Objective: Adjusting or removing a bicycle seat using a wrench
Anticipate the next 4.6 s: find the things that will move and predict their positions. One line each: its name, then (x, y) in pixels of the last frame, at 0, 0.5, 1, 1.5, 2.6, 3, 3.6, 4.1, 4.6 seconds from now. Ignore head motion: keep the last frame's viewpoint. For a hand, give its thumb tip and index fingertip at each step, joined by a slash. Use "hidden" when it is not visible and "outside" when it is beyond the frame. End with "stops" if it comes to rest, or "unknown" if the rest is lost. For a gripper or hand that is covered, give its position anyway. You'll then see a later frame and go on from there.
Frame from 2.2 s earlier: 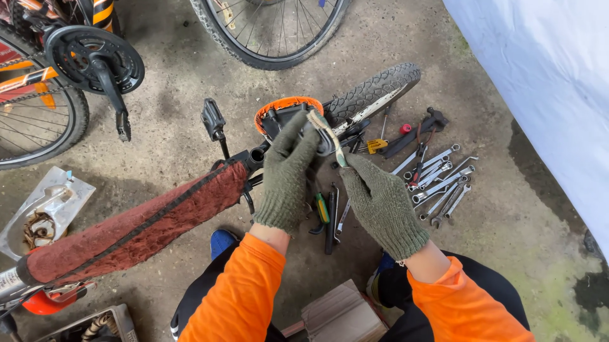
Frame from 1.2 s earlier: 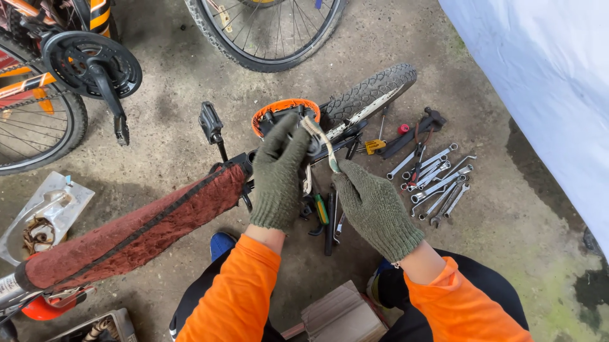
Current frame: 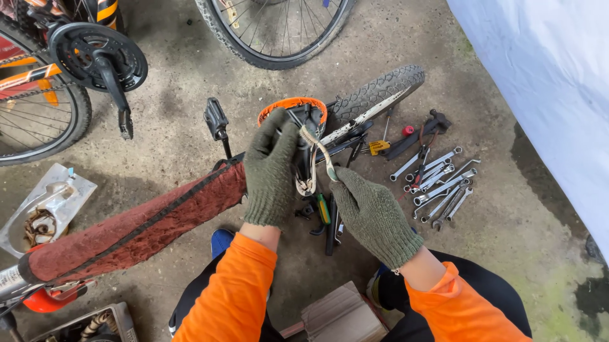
white and green toothbrush: (324, 152) (317, 158) (329, 148) (340, 143) (330, 150) (335, 144) (334, 144) (329, 147) (316, 157)
metal seat clamp with lever: (298, 125) (284, 126) (303, 122) (315, 131) (305, 130) (317, 134) (316, 134) (308, 130) (285, 122)
left hand: (291, 126)/(280, 112) (276, 122)/(264, 112) (300, 123)/(289, 111) (314, 141)/(295, 120) (301, 130)/(294, 116) (305, 132)/(303, 120) (306, 130)/(301, 120) (300, 129)/(293, 119) (274, 126)/(270, 120)
right hand: (335, 187)/(334, 171) (333, 188)/(331, 173) (337, 184)/(338, 169) (346, 176)/(347, 164) (339, 182)/(341, 166) (343, 179)/(345, 163) (341, 179)/(342, 162) (341, 182)/(340, 166) (329, 198)/(327, 180)

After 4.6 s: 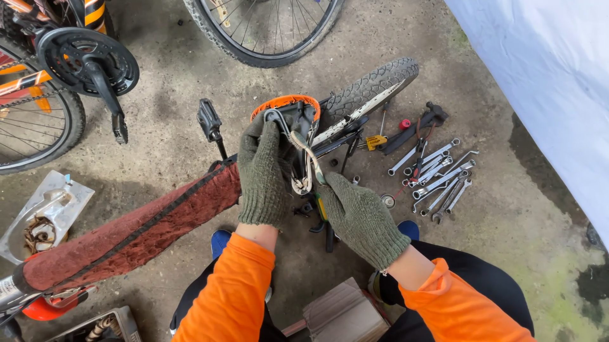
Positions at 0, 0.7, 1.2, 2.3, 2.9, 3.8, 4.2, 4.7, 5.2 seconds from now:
white and green toothbrush: (311, 156) (330, 144) (325, 146) (319, 152) (336, 139) (319, 145) stops
metal seat clamp with lever: (278, 122) (312, 135) (303, 130) (303, 129) (319, 129) (299, 118) (305, 124) stops
left hand: (267, 126)/(263, 120) (308, 140)/(306, 128) (294, 132)/(289, 124) (300, 130)/(298, 124) (307, 136)/(308, 123) (288, 126)/(282, 107) (303, 132)/(295, 113) stops
right hand: (325, 197)/(323, 179) (331, 180)/(333, 167) (325, 183)/(325, 167) (322, 187)/(324, 178) (334, 178)/(335, 164) (327, 185)/(328, 163) (325, 184)/(327, 170) (327, 182)/(342, 155) (325, 184)/(326, 150)

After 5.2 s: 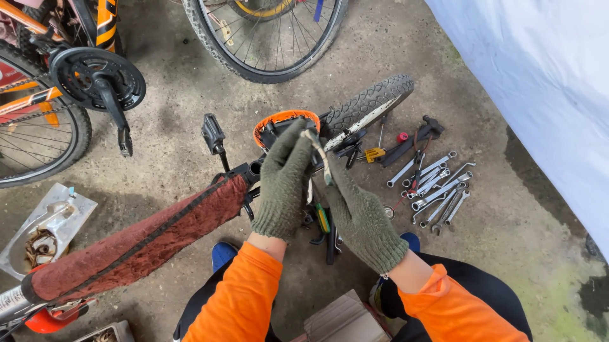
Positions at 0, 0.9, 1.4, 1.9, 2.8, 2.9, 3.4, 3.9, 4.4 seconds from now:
metal seat clamp with lever: (308, 135) (318, 138) (319, 141) (317, 140) (298, 139) (311, 139) (311, 139) (314, 139) (317, 139)
left hand: (304, 140)/(298, 123) (314, 149)/(309, 134) (317, 155)/(313, 141) (311, 151)/(306, 133) (283, 142)/(283, 127) (301, 150)/(299, 133) (301, 150)/(298, 133) (306, 154)/(302, 138) (309, 153)/(306, 136)
right hand: (325, 193)/(326, 160) (334, 194)/(334, 155) (323, 197)/(326, 164) (336, 189)/(342, 161) (322, 206)/(327, 181) (331, 202)/(332, 162) (320, 202)/(328, 164) (333, 201)/(336, 156) (332, 202)/(337, 160)

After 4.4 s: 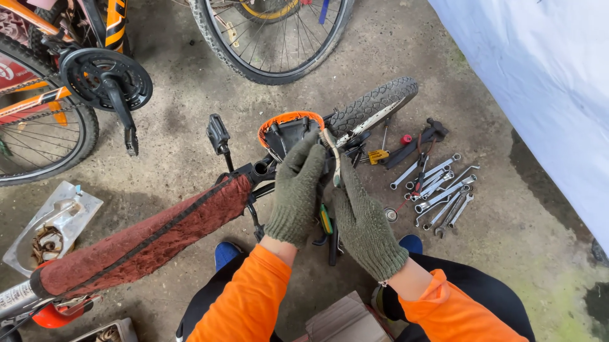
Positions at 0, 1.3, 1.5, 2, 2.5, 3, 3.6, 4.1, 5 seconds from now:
white and green toothbrush: (336, 155) (321, 173) (334, 158) (316, 173) (329, 162) (333, 163) (328, 164) (326, 165) (316, 171)
metal seat clamp with lever: (323, 139) (310, 144) (323, 144) (302, 149) (316, 140) (323, 147) (315, 142) (312, 141) (297, 148)
left hand: (314, 153)/(311, 136) (299, 143)/(302, 127) (322, 153)/(326, 137) (274, 136)/(294, 128) (310, 141)/(301, 128) (320, 150)/(318, 141) (302, 145)/(302, 132) (295, 139)/(298, 131) (274, 137)/(285, 123)
right hand: (336, 202)/(342, 160) (322, 218)/(324, 174) (331, 205)/(337, 163) (323, 216)/(322, 175) (334, 206)/(330, 180) (332, 204)/(328, 178) (337, 211)/(328, 192) (330, 209)/(328, 191) (325, 210)/(323, 193)

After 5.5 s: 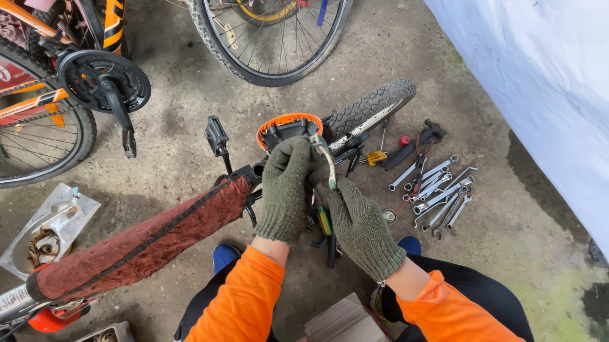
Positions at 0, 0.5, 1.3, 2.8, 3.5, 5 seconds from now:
left hand: (298, 144)/(301, 147) (288, 141)/(287, 136) (309, 147)/(310, 143) (307, 149)/(312, 144) (294, 143)/(300, 137) (304, 149)/(308, 142)
right hand: (330, 201)/(330, 175) (330, 212)/(323, 191) (339, 195)/(339, 175) (338, 193)/(335, 175) (337, 199)/(337, 180) (333, 198)/(333, 176)

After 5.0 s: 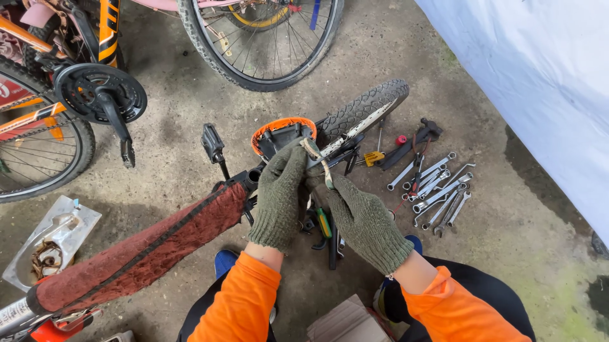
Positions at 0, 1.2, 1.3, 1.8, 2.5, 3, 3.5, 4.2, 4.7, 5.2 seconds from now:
metal seat clamp with lever: (311, 159) (315, 160) (308, 157) (313, 159) (298, 153) stops
left hand: (298, 152)/(302, 144) (306, 153)/(309, 145) (296, 149)/(301, 141) (302, 152)/(305, 146) (282, 147)/(287, 139) (283, 146)/(288, 139) (278, 147)/(290, 134) (286, 146)/(290, 138) stops

